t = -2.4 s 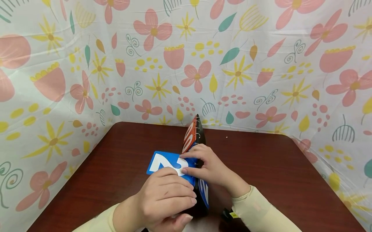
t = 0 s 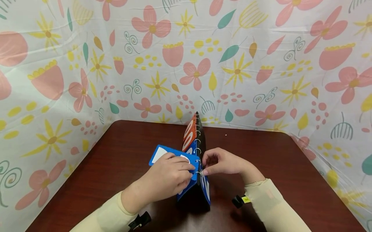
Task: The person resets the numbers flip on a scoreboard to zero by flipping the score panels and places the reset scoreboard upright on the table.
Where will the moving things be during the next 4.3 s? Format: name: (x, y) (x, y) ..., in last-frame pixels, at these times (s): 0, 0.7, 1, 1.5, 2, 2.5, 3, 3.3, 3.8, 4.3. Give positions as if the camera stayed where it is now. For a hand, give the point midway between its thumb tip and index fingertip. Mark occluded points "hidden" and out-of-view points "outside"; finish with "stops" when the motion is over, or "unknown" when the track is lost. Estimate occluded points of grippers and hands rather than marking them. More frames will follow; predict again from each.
left hand: (197, 180) (199, 184) (201, 180) (198, 154) (202, 151) stops
right hand: (210, 170) (210, 171) (216, 173) (218, 173) (214, 173) (219, 166) (237, 156) (234, 147) (213, 142) (196, 153)

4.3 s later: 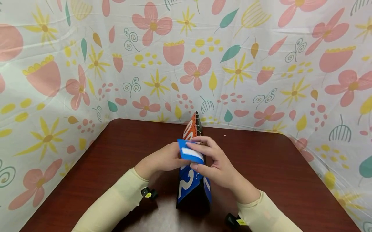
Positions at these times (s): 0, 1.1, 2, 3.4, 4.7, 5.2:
right hand: (197, 154) (185, 183) (191, 193) (203, 185) (220, 174) (227, 174)

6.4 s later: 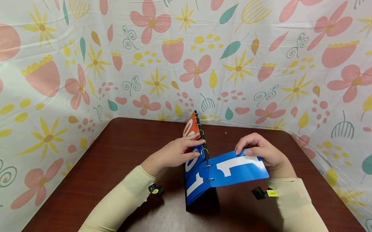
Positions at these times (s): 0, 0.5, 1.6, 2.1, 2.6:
right hand: (247, 152) (220, 156) (193, 193) (203, 185) unknown

